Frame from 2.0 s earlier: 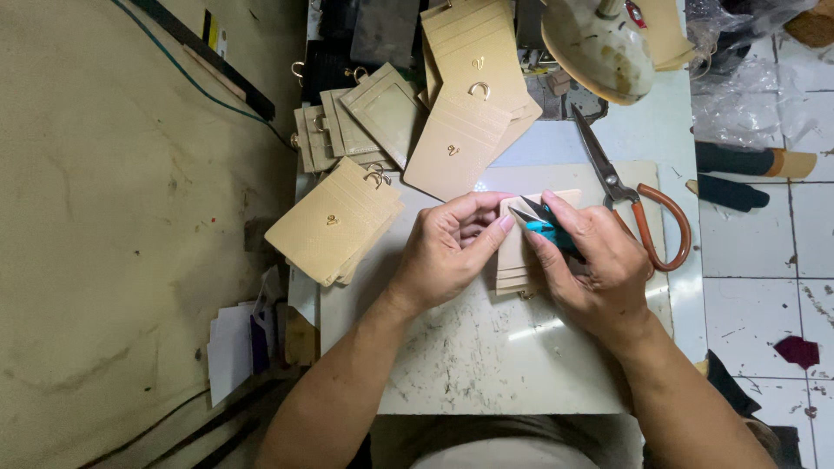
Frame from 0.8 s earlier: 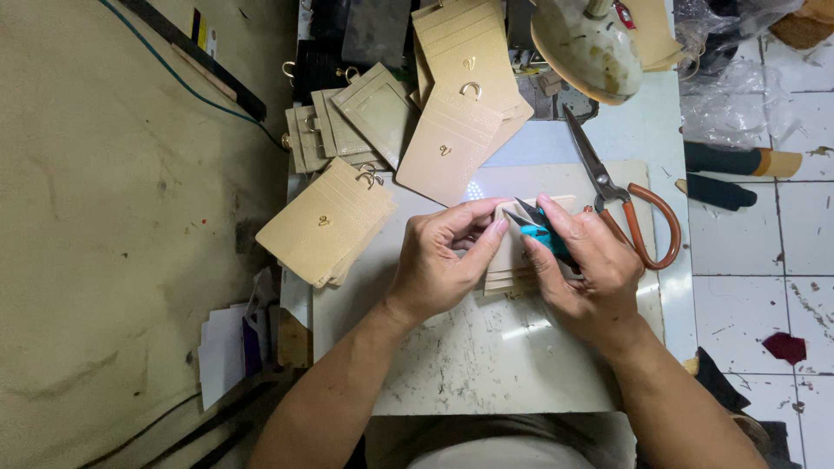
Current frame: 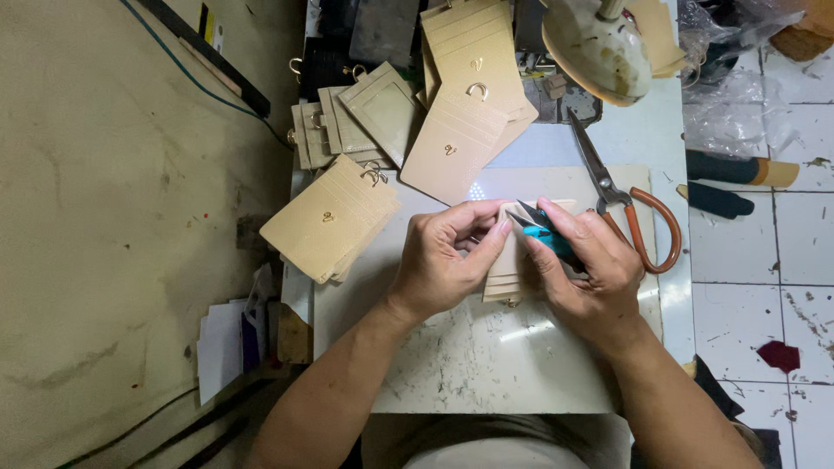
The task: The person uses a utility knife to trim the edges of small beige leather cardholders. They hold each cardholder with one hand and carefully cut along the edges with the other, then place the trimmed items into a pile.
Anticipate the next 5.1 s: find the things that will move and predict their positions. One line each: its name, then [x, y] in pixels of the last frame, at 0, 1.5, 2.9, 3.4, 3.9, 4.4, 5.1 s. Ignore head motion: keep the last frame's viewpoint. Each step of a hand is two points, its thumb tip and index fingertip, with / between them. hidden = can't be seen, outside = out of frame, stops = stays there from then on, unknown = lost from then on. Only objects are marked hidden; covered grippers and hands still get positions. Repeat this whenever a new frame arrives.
beige leather cardholder: [519, 251] [511, 258] [517, 253] [523, 243] [529, 227] [537, 235] [540, 240]
teal thread snips: [538, 232] [537, 233] [603, 216] [592, 225] [593, 224] [589, 239] [543, 236]
left hand: [504, 228]/[508, 210] [500, 228]/[507, 208] [493, 216]/[499, 202] [483, 197]/[479, 201] [564, 284]/[544, 293] [511, 222]/[518, 210] [517, 228]/[526, 203]
right hand: [527, 237]/[538, 201] [528, 239]/[535, 202] [575, 210]/[596, 173] [544, 218]/[556, 235] [554, 213]/[564, 235] [568, 239]/[586, 194] [533, 241]/[546, 201]

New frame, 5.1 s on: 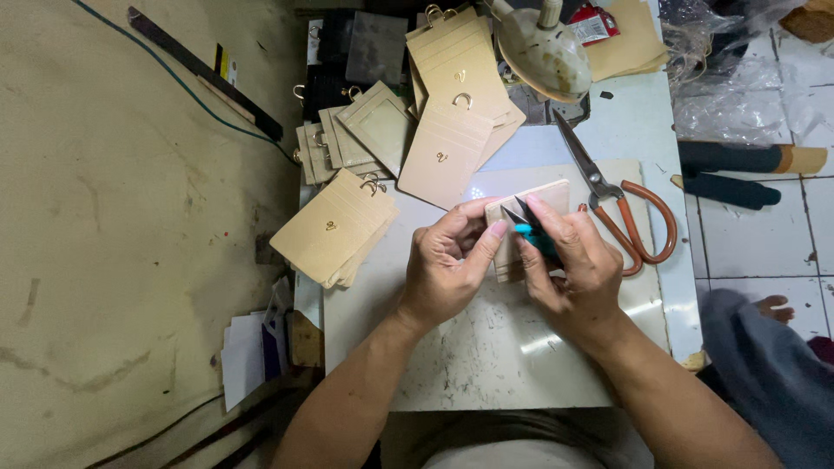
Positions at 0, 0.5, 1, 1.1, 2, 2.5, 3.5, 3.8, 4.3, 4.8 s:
beige leather cardholder: [525, 234] [523, 233] [523, 234] [525, 236] [524, 247] [532, 254] stops
teal thread snips: [529, 231] [527, 229] [525, 228] [528, 225] [562, 227] [544, 243] [536, 241] stops
left hand: [503, 225]/[510, 200] [502, 222]/[506, 198] [501, 221]/[505, 196] [506, 223]/[510, 200] [497, 209]/[504, 207] [510, 223]/[522, 212] stops
right hand: [521, 237]/[529, 198] [514, 235]/[523, 198] [513, 236]/[520, 197] [514, 231]/[524, 192] [548, 231]/[559, 189] [531, 244]/[544, 206] [522, 244]/[532, 208] stops

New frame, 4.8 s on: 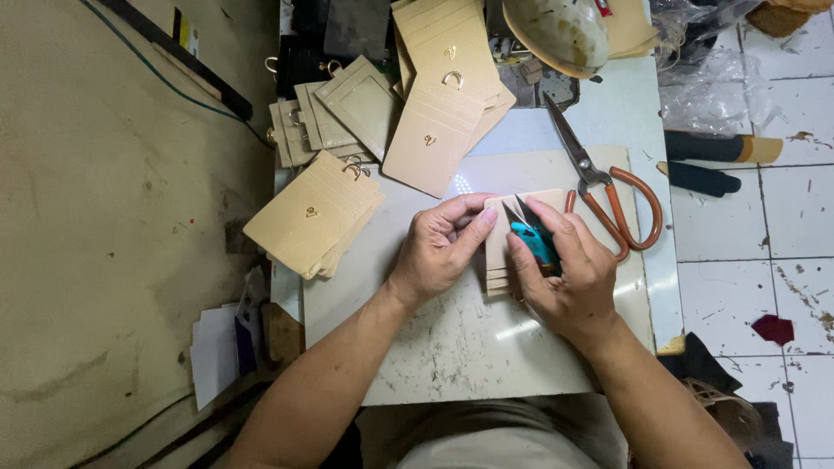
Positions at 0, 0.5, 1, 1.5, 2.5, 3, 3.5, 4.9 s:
teal thread snips: [529, 232] [528, 232] [568, 219] [532, 231] [535, 229] [532, 230] [553, 226] [535, 228]
right hand: [511, 235]/[526, 196] [514, 234]/[526, 197] [554, 221]/[567, 190] [518, 230]/[528, 198] [521, 227]/[532, 194] [519, 228]/[528, 196] [537, 223]/[553, 191] [521, 227]/[530, 194]

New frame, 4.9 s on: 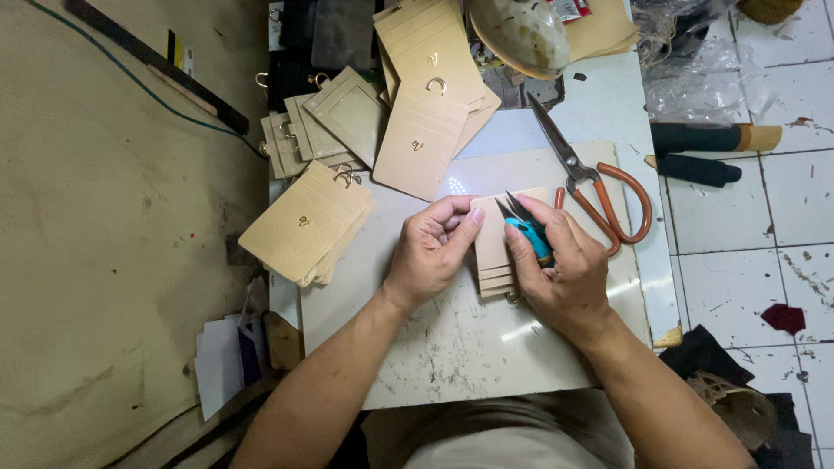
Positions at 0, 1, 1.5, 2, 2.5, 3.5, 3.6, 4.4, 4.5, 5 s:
teal thread snips: [523, 228] [524, 226] [555, 214] [526, 228] [545, 223] [542, 225] [531, 227] [535, 226] [524, 229] [524, 229]
right hand: [509, 227]/[516, 194] [510, 227]/[517, 197] [541, 216]/[555, 188] [513, 225]/[520, 195] [529, 217]/[542, 189] [528, 221]/[538, 194] [517, 226]/[524, 199] [518, 225]/[526, 198] [510, 228]/[516, 198] [510, 227]/[514, 198]

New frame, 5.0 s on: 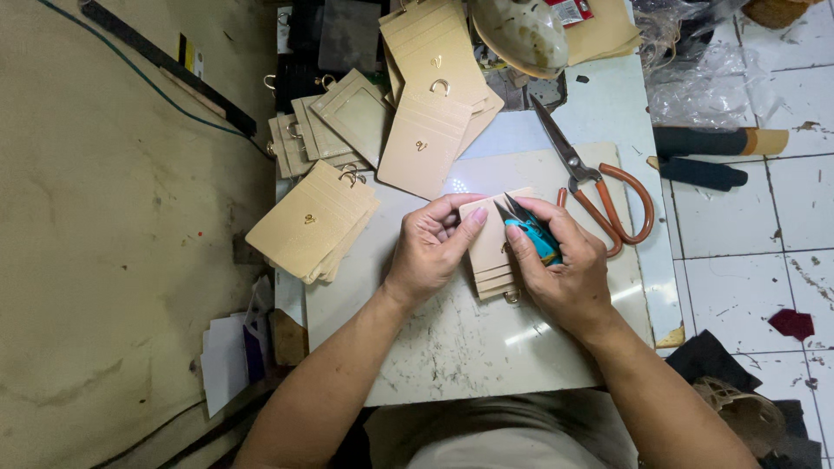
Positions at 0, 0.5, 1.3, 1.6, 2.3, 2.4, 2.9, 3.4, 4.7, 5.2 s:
teal thread snips: [525, 228] [526, 231] [525, 231] [525, 228] [525, 228] [529, 226] [536, 228] [540, 222] [527, 226] [541, 224]
right hand: [511, 226]/[516, 198] [513, 229]/[517, 201] [511, 229]/[516, 201] [514, 227]/[518, 198] [511, 225]/[516, 196] [518, 227]/[524, 197] [517, 225]/[525, 196] [523, 219]/[532, 192] [506, 227]/[518, 194] [522, 223]/[534, 195]

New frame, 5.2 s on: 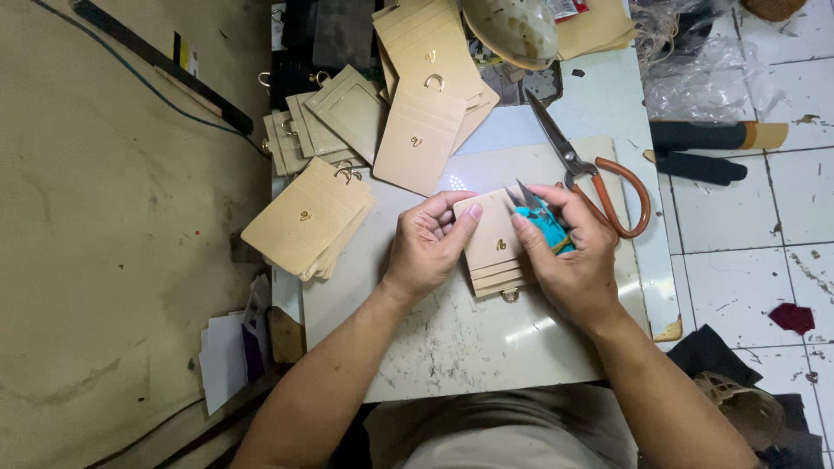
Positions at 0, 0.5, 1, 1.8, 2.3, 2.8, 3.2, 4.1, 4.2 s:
beige leather cardholder: [500, 241] [498, 242] [498, 241] [495, 254] [493, 254] [496, 256] [497, 253] [500, 260] [500, 262]
teal thread snips: [538, 219] [520, 226] [522, 227] [536, 221] [532, 221] [531, 223] [535, 217] [530, 227] [530, 228]
left hand: [477, 212]/[481, 197] [479, 211]/[485, 198] [480, 212]/[484, 198] [484, 210]/[486, 208] [449, 190]/[458, 203] [476, 213]/[469, 220] [485, 215]/[480, 209] [480, 215]/[475, 219] [479, 219]/[473, 224]
right hand: [519, 218]/[531, 190] [504, 225]/[513, 194] [505, 226]/[514, 197] [502, 222]/[517, 236] [501, 224]/[517, 242] [502, 225]/[516, 241] [500, 219]/[517, 236] [498, 232]/[517, 245] [499, 230]/[518, 244]

